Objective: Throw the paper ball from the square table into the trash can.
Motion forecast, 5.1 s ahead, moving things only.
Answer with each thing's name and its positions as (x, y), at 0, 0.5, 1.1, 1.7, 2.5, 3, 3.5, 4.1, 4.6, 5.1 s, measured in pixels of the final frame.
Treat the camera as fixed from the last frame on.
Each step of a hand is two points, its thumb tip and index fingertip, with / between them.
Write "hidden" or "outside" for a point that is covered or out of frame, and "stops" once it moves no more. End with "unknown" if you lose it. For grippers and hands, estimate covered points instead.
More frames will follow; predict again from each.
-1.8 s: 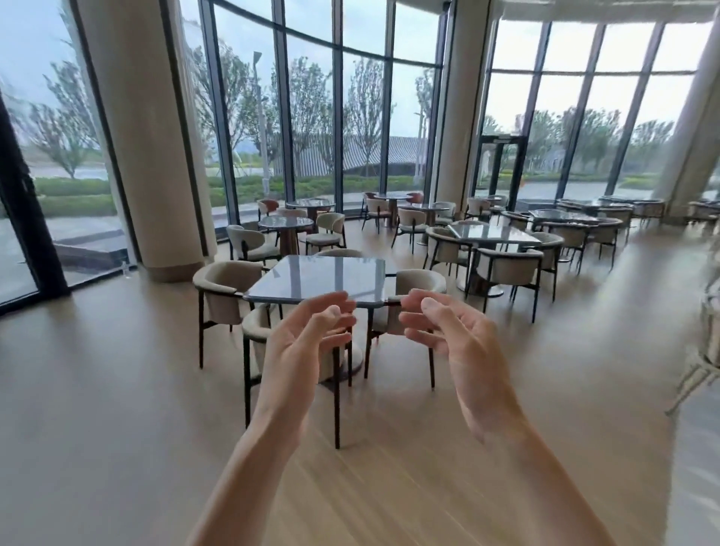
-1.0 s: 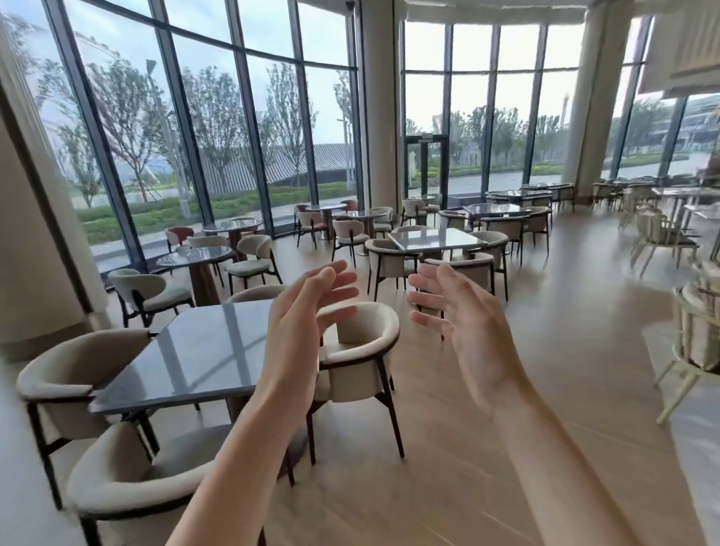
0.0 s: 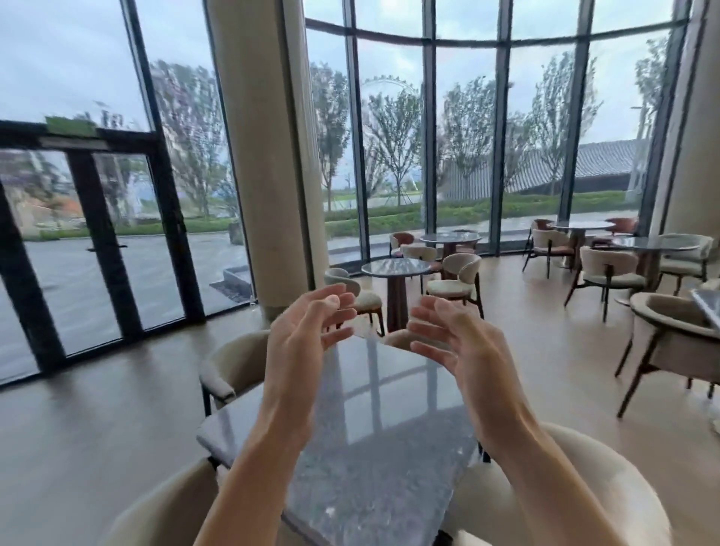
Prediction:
left hand: (328, 301)/(350, 288) (570, 266)/(587, 259) outside outside outside outside outside outside outside unknown
right hand: (433, 300)/(415, 300) (719, 278)/(678, 278) outside outside outside outside outside outside unknown

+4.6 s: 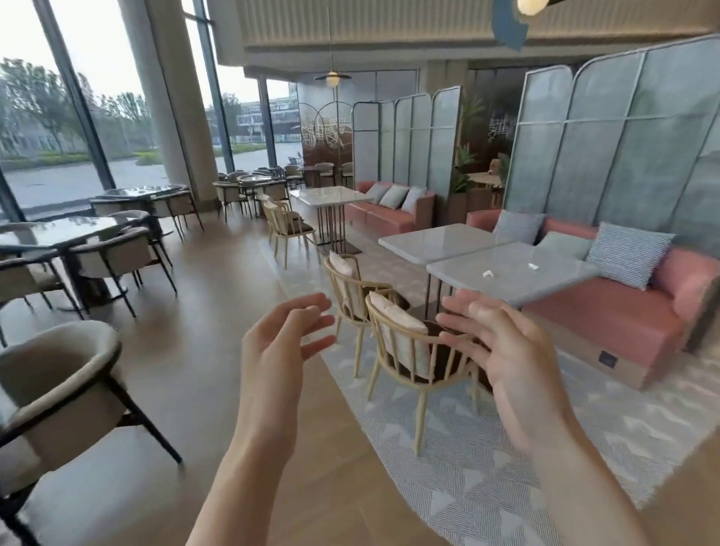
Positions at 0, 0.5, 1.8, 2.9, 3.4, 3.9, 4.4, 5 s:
ragged white paper ball: (488, 274) (488, 274) (488, 274) (493, 273) (498, 272) (497, 222) (502, 202) (508, 212)
round white paper ball: (533, 266) (533, 266) (533, 266) (536, 263) (532, 276) (502, 226) (504, 210) (507, 216)
left hand: (308, 315)/(330, 299) (400, 236)/(411, 233) (515, 220)/(521, 219) (498, 272)/(491, 271) (500, 270)/(499, 270) (499, 221)/(498, 218) (507, 198)/(505, 197) (517, 207)/(510, 207)
right hand: (466, 309)/(452, 299) (491, 249)/(484, 241) (565, 223)/(563, 222) (539, 262)/(532, 260) (535, 270)/(531, 273) (503, 222)/(505, 222) (508, 205)/(504, 205) (515, 211)/(507, 210)

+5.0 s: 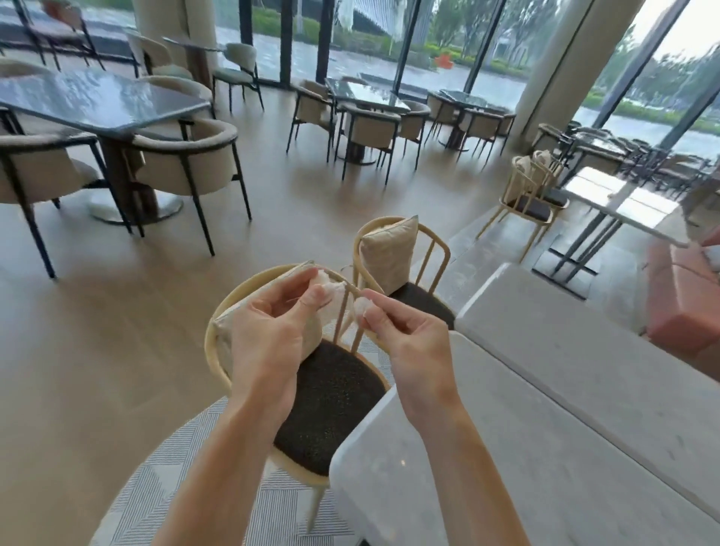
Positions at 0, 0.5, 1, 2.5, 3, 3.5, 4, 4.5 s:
ragged white paper ball: (326, 284) (60, 248) outside hidden hidden hidden hidden hidden
round white paper ball: (361, 307) (138, 242) outside outside hidden hidden hidden hidden
left hand: (324, 285)/(315, 268) (38, 246)/(28, 238) outside unknown
right hand: (363, 309)/(363, 290) (119, 238)/(124, 226) outside outside unknown

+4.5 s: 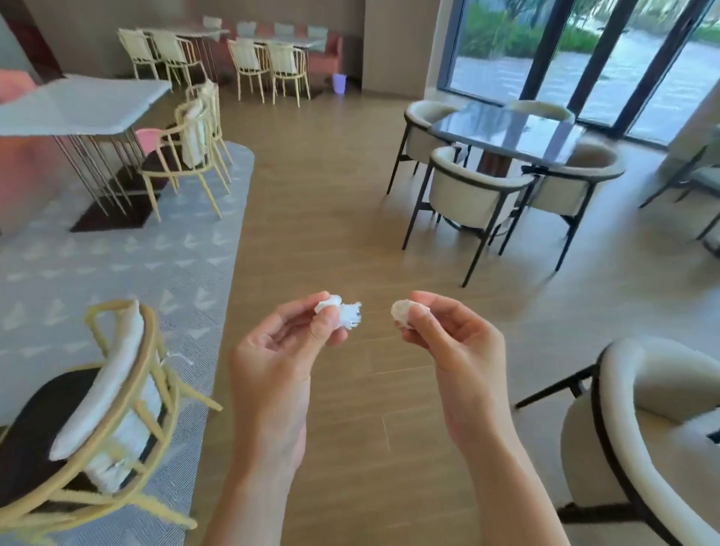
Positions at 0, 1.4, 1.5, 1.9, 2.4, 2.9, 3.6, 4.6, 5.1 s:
ragged white paper ball: (342, 312) (334, 75) (336, 73) (335, 58) (321, 46) (311, 34) (301, 24) (261, 20) (235, 15)
round white paper ball: (404, 312) (363, 82) (362, 81) (357, 73) (335, 52) (320, 35) (314, 25) (268, 18) (241, 14)
left hand: (333, 310)/(327, 295) (337, 76)/(331, 77) (335, 73)/(332, 72) (333, 57)/(332, 58) (321, 45)/(319, 46) (310, 32)/(309, 34) (300, 22)/(299, 22) (260, 18)/(259, 17) (234, 12)/(233, 11)
right hand: (416, 308)/(410, 300) (364, 80)/(364, 79) (362, 81)/(362, 77) (357, 73)/(357, 72) (335, 52)/(335, 52) (321, 35)/(321, 34) (315, 25)/(315, 23) (269, 19)/(268, 19) (241, 15)/(240, 14)

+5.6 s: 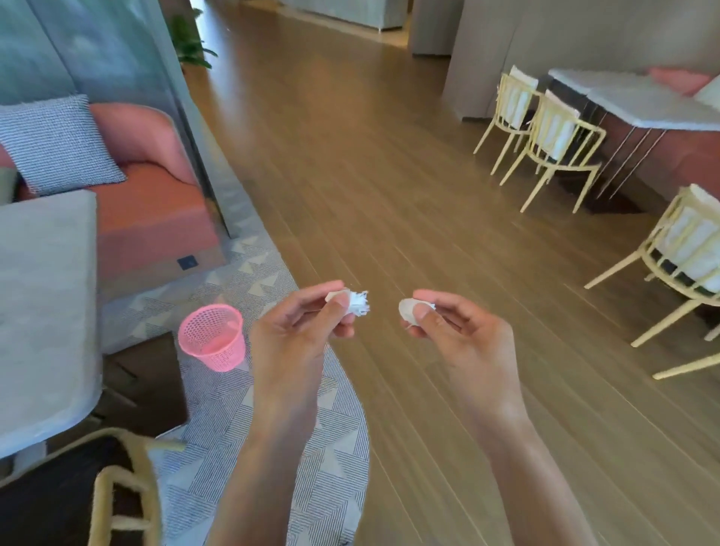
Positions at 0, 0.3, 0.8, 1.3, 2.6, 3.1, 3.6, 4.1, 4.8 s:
ragged white paper ball: (351, 302) (296, 243) (244, 185) (173, 202) (203, 312) hidden hidden hidden hidden
round white paper ball: (412, 311) (350, 214) (279, 159) (192, 174) (204, 306) hidden hidden hidden hidden
left hand: (341, 300)/(342, 289) (291, 237)/(291, 231) (240, 175)/(237, 171) (167, 197)/(165, 193) (210, 316)/(209, 318) (154, 261)/(153, 257) (144, 267)/(133, 262) (201, 333)/(178, 345) unknown
right hand: (418, 308)/(415, 296) (353, 217)/(350, 208) (280, 163)/(278, 156) (192, 178)/(189, 174) (209, 296)/(208, 299) (157, 258)/(150, 258) (118, 225)/(115, 234) (113, 315)/(112, 322) outside

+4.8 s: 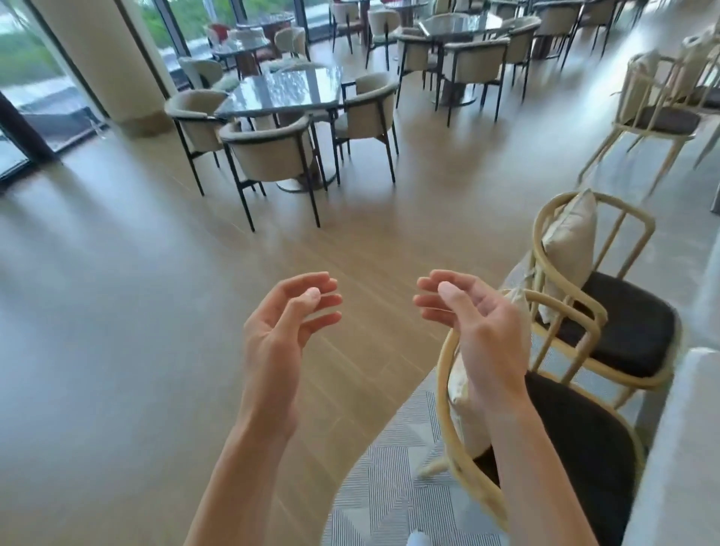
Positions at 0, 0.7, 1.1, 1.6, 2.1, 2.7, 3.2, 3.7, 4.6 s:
left hand: (313, 295)/(332, 279) (329, 118)/(338, 115) (344, 54)/(354, 50) (367, 6)/(375, 1) (388, 10)/(395, 6) outside outside outside outside
right hand: (448, 288)/(434, 279) (412, 140)/(404, 137) (405, 75)/(398, 70) (414, 22)/(409, 20) (427, 16)/(425, 17) outside outside outside outside

